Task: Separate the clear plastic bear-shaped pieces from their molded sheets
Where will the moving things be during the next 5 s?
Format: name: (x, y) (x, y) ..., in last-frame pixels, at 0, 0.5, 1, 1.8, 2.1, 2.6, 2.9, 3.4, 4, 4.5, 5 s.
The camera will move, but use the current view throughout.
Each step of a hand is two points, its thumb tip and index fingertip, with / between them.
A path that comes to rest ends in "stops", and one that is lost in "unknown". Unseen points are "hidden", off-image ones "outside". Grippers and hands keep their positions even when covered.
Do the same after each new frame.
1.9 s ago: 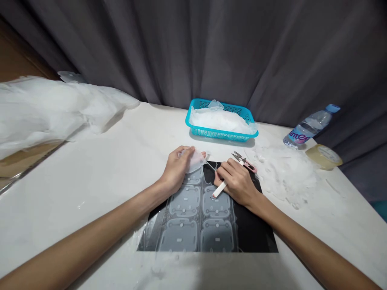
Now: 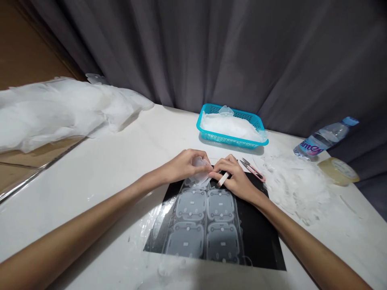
white craft knife: (224, 179) (223, 185) (223, 184) (235, 189) (228, 191) (228, 194) (230, 193) (229, 194) (227, 189) (228, 195) (233, 198)
clear plastic bear-shaped piece: (201, 170) (194, 161) (198, 171) (200, 176) (201, 176) (202, 179) (202, 180) (204, 180) (205, 179) (203, 188) (202, 183)
left hand: (213, 169)/(211, 171) (203, 150)/(202, 154) (212, 158)/(210, 163) (207, 142)/(212, 166) (208, 142)/(213, 166) (214, 167)/(212, 171) (214, 168)/(212, 172) (215, 168)/(211, 174) (212, 167)/(208, 171) (206, 175)/(199, 177) (199, 170)/(194, 173)
right hand: (210, 173)/(213, 178) (216, 173)/(213, 176) (214, 176)/(216, 177) (227, 169)/(221, 170) (217, 175)/(216, 175) (220, 175)/(216, 176) (217, 177)/(220, 180) (221, 176)/(219, 180) (219, 170)/(219, 177) (217, 177)/(217, 184) (221, 178)/(216, 183)

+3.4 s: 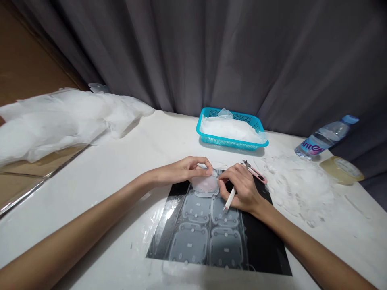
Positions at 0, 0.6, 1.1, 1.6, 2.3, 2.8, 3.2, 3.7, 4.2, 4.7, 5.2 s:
clear plastic bear-shaped piece: (206, 184) (206, 183) (204, 192) (203, 187) (200, 186) (202, 192) (202, 192) (203, 191) (203, 193) stops
left hand: (215, 171)/(212, 178) (213, 170)/(209, 174) (207, 178)/(200, 181) (199, 174)/(195, 177) (197, 176)/(194, 178) (201, 189)/(195, 184) (201, 187)/(193, 173) (202, 185)/(193, 171) (204, 187)/(196, 172) stops
right hand: (222, 179)/(220, 184) (220, 173)/(220, 180) (218, 180)/(219, 187) (222, 182)/(217, 187) (213, 188)/(215, 186) (217, 186)/(215, 189) (210, 191)/(215, 189) (215, 186)/(216, 188) (217, 184)/(216, 188) (214, 191)/(217, 190) (216, 189)/(218, 190)

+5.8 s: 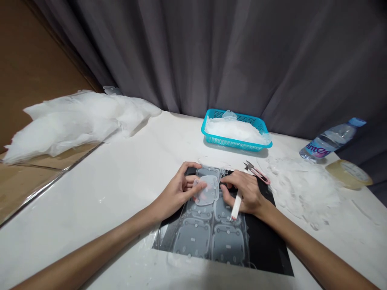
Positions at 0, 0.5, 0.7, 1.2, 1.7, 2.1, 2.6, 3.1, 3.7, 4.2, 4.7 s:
white craft knife: (237, 205) (236, 209) (234, 208) (232, 203) (232, 203) (238, 197) (236, 193) (234, 193) (251, 130) (234, 178) (236, 192)
clear plastic bear-shaped piece: (206, 190) (206, 192) (206, 190) (207, 191) (207, 190) (206, 187) (207, 189) (208, 189) (244, 129) hidden hidden
left hand: (208, 183)/(201, 171) (206, 184)/(200, 172) (207, 183)/(201, 170) (208, 185)/(202, 173) (208, 184)/(203, 172) (206, 180)/(204, 172) (205, 181)/(204, 173) (207, 187)/(204, 174) (201, 202)/(207, 172) (201, 195)/(208, 172) (204, 203)/(206, 172)
right hand: (224, 185)/(221, 185) (218, 196)/(216, 180) (218, 191)/(215, 179) (221, 185)/(216, 179) (223, 184)/(219, 180) (225, 186)/(220, 170) (221, 179)/(218, 178) (219, 181)/(220, 185) (247, 117)/(249, 126) (212, 175)/(212, 186) (213, 192)/(210, 192)

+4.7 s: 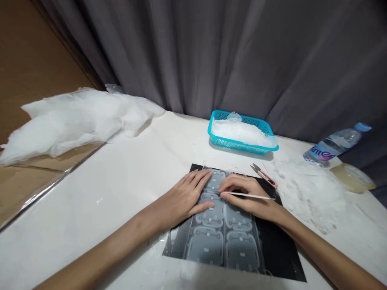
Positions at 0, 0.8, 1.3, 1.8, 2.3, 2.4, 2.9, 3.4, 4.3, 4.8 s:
white craft knife: (247, 195) (243, 208) (247, 215) (239, 215) (251, 225) (250, 225) (269, 172) (261, 193) (246, 209) (245, 214)
clear plastic bear-shaped piece: (215, 181) (215, 181) (215, 181) (215, 181) (213, 180) (213, 180) (236, 160) (217, 191) (203, 193) (204, 195)
left hand: (214, 206)/(214, 174) (215, 209)/(216, 177) (215, 208)/(215, 176) (215, 208)/(214, 172) (216, 192)/(199, 202) (216, 191)/(199, 202) (219, 197)/(200, 202) (219, 197)/(215, 177) (217, 187)/(210, 194) (218, 191)/(214, 195)
right hand: (224, 194)/(220, 195) (222, 202)/(218, 203) (222, 200)/(222, 206) (217, 199)/(212, 189) (221, 197)/(214, 189) (222, 199)/(214, 190) (250, 156)/(245, 156) (229, 191)/(218, 189) (220, 192)/(218, 193) (221, 191)/(217, 195)

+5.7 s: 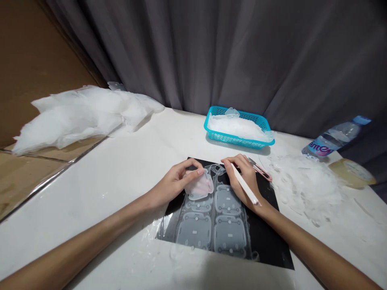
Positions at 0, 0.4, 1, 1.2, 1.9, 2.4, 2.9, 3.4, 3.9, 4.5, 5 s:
white craft knife: (244, 184) (242, 198) (245, 196) (245, 195) (244, 195) (255, 197) (253, 199) (253, 196) (252, 205) (244, 208) (241, 202)
clear plastic bear-shaped piece: (199, 184) (201, 187) (202, 189) stops
left hand: (206, 169)/(202, 175) (209, 173)/(205, 179) (210, 177)/(206, 179) (205, 170)/(205, 178) (210, 195)/(205, 178) (209, 193)/(207, 185) (210, 191)/(208, 193) (211, 195)/(207, 199) (211, 195)/(205, 197) (212, 192)/(206, 196) (212, 188)/(205, 194)
right hand: (228, 162)/(222, 165) (216, 177)/(215, 183) (216, 177)/(217, 185) (216, 177)/(218, 185) (217, 175)/(217, 182) (228, 170)/(216, 182) (223, 174)/(220, 187) (224, 175)/(217, 188) (220, 179)/(214, 180) (219, 180)/(215, 183) (217, 176)/(214, 180)

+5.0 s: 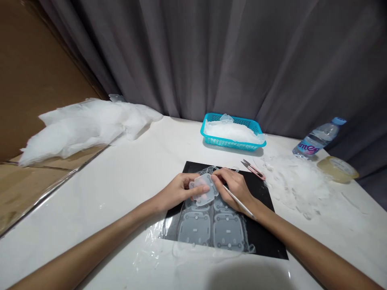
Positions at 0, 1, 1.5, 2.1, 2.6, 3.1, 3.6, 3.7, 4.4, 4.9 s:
white craft knife: (238, 201) (245, 196) (239, 205) (244, 195) (252, 173) (259, 131) (267, 155) (268, 181) (254, 209) (253, 216)
clear plastic bear-shaped piece: (204, 189) (205, 188) (206, 189) (209, 180) (218, 176) (246, 123) hidden hidden hidden hidden
clear molded plastic sheet: (212, 211) (212, 211) (212, 211) (212, 211) (212, 212) (209, 206) (206, 201) (207, 200) (209, 202) (211, 202)
left hand: (210, 188)/(204, 195) (210, 188)/(205, 193) (210, 189)/(210, 193) (209, 180)/(209, 181) (215, 207)/(213, 183) (213, 211)/(218, 185) (211, 205)/(217, 178) (211, 204)/(216, 178) (220, 216)/(222, 208) (220, 215)/(221, 210)
right hand: (214, 178)/(212, 181) (217, 176)/(214, 183) (216, 185)/(213, 187) (220, 176)/(217, 179) (223, 163)/(223, 173) (255, 112)/(251, 115) (243, 140)/(239, 142) (238, 174)/(231, 171) (229, 205)/(229, 205) (228, 206)/(229, 206)

